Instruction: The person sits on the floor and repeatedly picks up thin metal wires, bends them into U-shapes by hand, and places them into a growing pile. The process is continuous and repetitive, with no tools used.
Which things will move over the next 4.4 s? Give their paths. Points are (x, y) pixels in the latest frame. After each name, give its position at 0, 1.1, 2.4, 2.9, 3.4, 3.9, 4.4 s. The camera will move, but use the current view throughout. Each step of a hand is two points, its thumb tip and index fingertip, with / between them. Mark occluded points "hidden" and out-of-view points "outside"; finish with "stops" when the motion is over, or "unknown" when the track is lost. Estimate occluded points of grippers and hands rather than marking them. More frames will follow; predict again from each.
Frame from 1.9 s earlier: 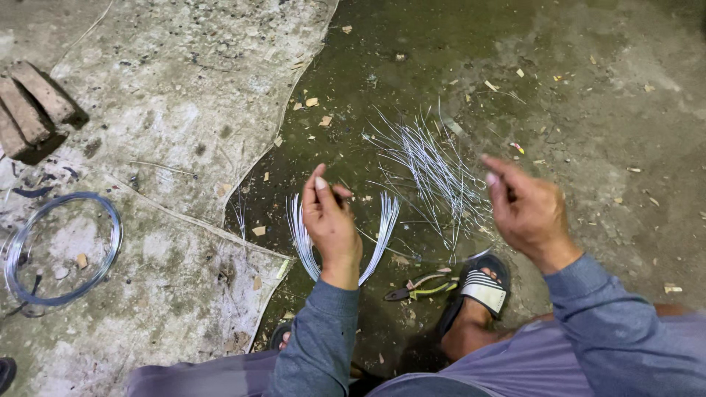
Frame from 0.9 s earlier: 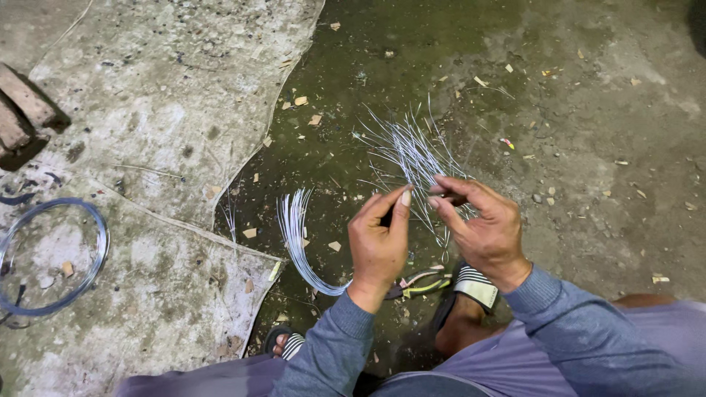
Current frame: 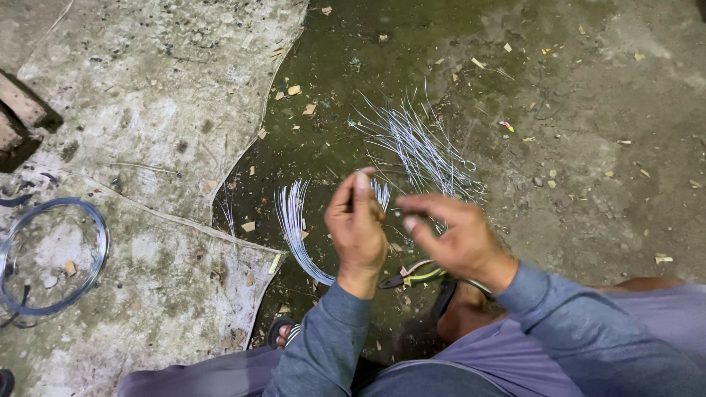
thin metal wire: (392, 190) (367, 221) (385, 175) (391, 186) (389, 186) (405, 184) (394, 181)
left hand: (363, 181)/(375, 172) (244, 186)/(259, 178) (427, 209)/(419, 194) (428, 213)/(427, 208) (424, 208)/(423, 206) (419, 219)/(417, 226) (428, 225)/(422, 225)
right hand: (409, 223)/(404, 197) (437, 236)/(444, 227) (445, 207)/(448, 207) (443, 219)/(434, 219) (440, 212)/(437, 218) (437, 228)/(439, 217) (447, 229)/(441, 227)

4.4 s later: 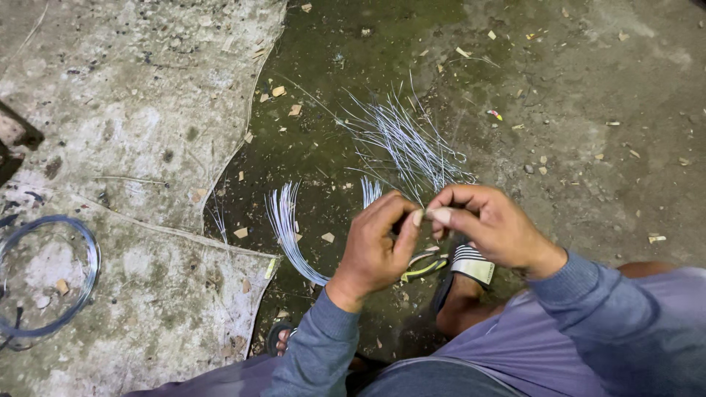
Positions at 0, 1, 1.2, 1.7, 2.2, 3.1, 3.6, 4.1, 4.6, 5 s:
thin metal wire: (381, 174) (388, 182) (388, 181) (400, 190) (402, 190) (521, 179) (455, 148) hidden hidden hidden
left hand: (418, 218)/(412, 218) (427, 219)/(422, 215) (425, 220)/(422, 213) (425, 220)/(422, 234) (418, 211)/(423, 195) (417, 236)/(418, 234) (358, 237)/(337, 216) (335, 273)/(336, 276) stops
right hand: (438, 220)/(432, 218) (440, 222)/(434, 215) (443, 214)/(438, 218) (439, 232)/(440, 224) (439, 210)/(447, 201) (585, 133)/(605, 154) (515, 133)/(512, 137) (483, 175)/(498, 161) (441, 195)/(444, 174) (437, 204)/(433, 179)

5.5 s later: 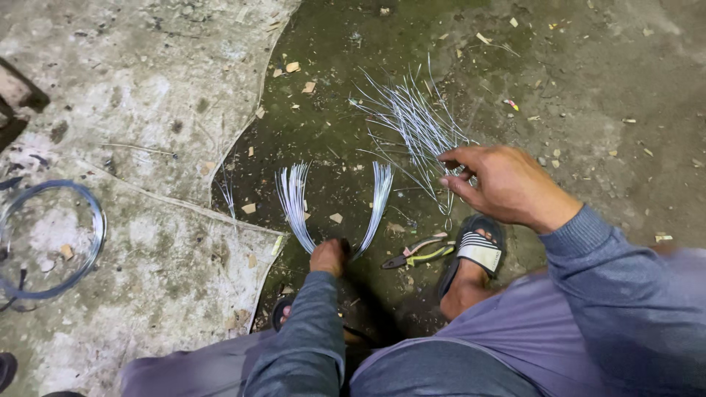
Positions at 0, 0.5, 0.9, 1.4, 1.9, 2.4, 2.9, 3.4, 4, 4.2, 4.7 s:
thin metal wire: hidden hidden hidden (351, 247) (386, 236) (415, 241) (407, 237) (357, 158) (378, 134) (384, 133) (357, 176)
left hand: (341, 251)/(340, 251) (346, 256)/(345, 256) (346, 251)/(347, 252) (350, 244)/(345, 243) (354, 188)/(349, 179) (303, 214)/(255, 215) (222, 162)/(217, 133) (287, 143)/(296, 123) (368, 153)/(369, 133) (375, 153)/(376, 133) (323, 116)/(338, 107)
right hand: (445, 183)/(442, 158) (435, 200)/(431, 174) (432, 214)/(431, 185) (437, 244)/(435, 215) (428, 236)/(429, 229) (436, 144)/(419, 124) (451, 145)/(444, 103) (402, 191)/(388, 168) (392, 152)/(393, 119) (390, 143)/(393, 111) (370, 191)/(360, 171)

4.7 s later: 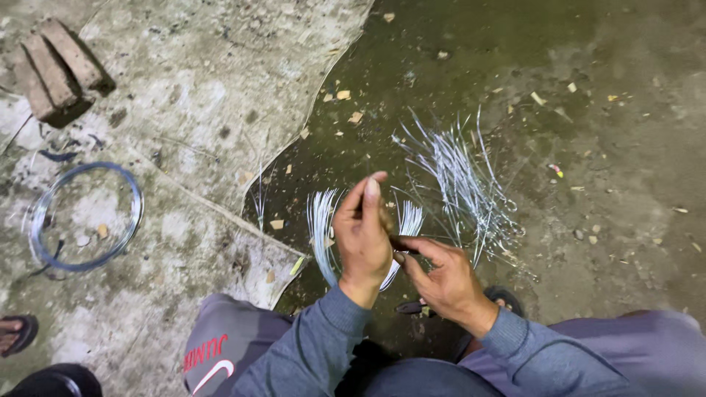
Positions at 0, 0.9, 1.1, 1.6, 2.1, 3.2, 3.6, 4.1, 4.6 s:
thin metal wire: (395, 245) (381, 231) (381, 232) (383, 225) (420, 222) (391, 211) (407, 209) (421, 225) (431, 251)
left hand: (373, 187)/(388, 176) (270, 183)/(286, 174) (258, 185)/(277, 179) (267, 177)/(285, 168) (439, 240)/(431, 220) (428, 244)/(429, 243) (425, 254)/(420, 263) (433, 254)/(427, 253) (428, 267)/(428, 279)
right hand: (405, 258)/(398, 237) (459, 255)/(464, 246) (466, 256)/(473, 247) (463, 250)/(465, 244) (450, 238)/(450, 235) (440, 249)/(437, 252) (440, 263)/(440, 252) (448, 256)/(442, 260) (446, 283)/(445, 270)

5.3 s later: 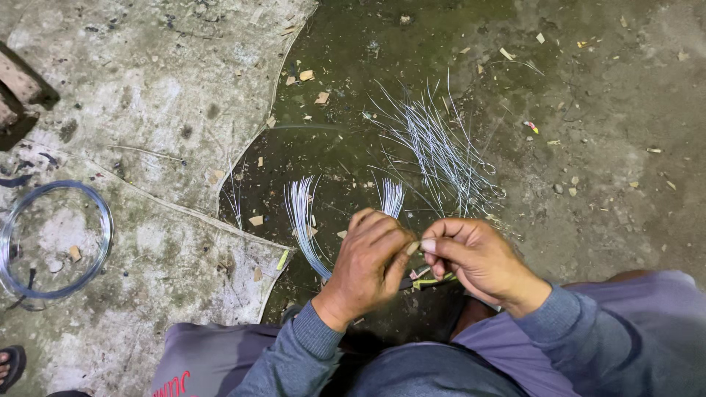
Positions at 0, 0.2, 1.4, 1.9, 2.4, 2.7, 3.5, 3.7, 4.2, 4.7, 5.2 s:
thin metal wire: (392, 204) (387, 160) (441, 243) (480, 219) (467, 208) (466, 181) hidden hidden hidden hidden hidden
thin metal wire: hidden hidden hidden hidden hidden hidden hidden (367, 253) (433, 220) (409, 266) (395, 270)
left hand: (412, 247)/(409, 243) (410, 244)/(405, 248) (415, 255)/(419, 248) (408, 243)/(408, 242) (400, 226)/(387, 229) (366, 210)/(345, 182) (350, 274)/(348, 274) (359, 255)/(363, 250) (414, 246)/(425, 230) (309, 209)/(248, 190) (265, 198)/(272, 179)
right hand: (430, 243)/(426, 247) (423, 246)/(421, 245) (455, 245)/(472, 250) (564, 199)/(575, 202) (538, 195)/(543, 204) (526, 164)/(526, 171) (507, 177)/(519, 157) (496, 183)/(507, 162) (439, 195)/(434, 199) (466, 181)/(451, 164) (438, 195)/(433, 176)

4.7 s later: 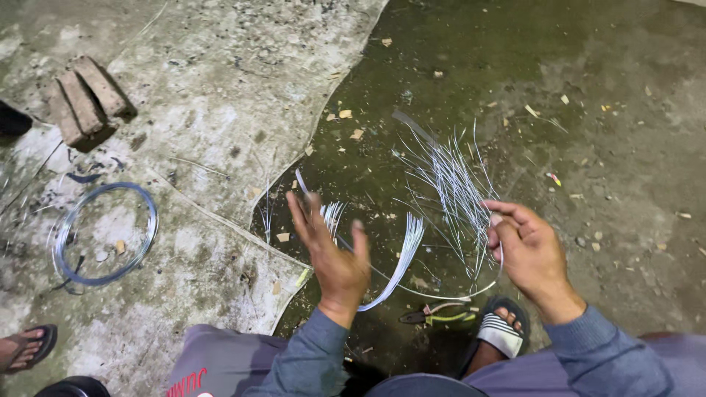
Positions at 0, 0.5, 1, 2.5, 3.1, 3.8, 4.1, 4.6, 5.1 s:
thin metal wire: (436, 297) (424, 295) (403, 341) (386, 266) (372, 244) (380, 246) (381, 235) (419, 230) (393, 229)
left hand: (356, 224)/(312, 197) (312, 213)/(320, 198) (339, 214)/(348, 201) (360, 220)/(371, 214) (279, 205)/(291, 199) (241, 208)/(254, 213) (259, 203)/(274, 203) (441, 259)/(433, 239) (435, 258)/(437, 255)
right hand: (497, 222)/(484, 205) (471, 229)/(468, 211) (419, 294)/(408, 291) (396, 279)/(393, 269) (447, 265)/(447, 256) (463, 269)/(471, 258) (461, 262)/(464, 255) (453, 255)/(456, 251) (446, 266)/(441, 265)

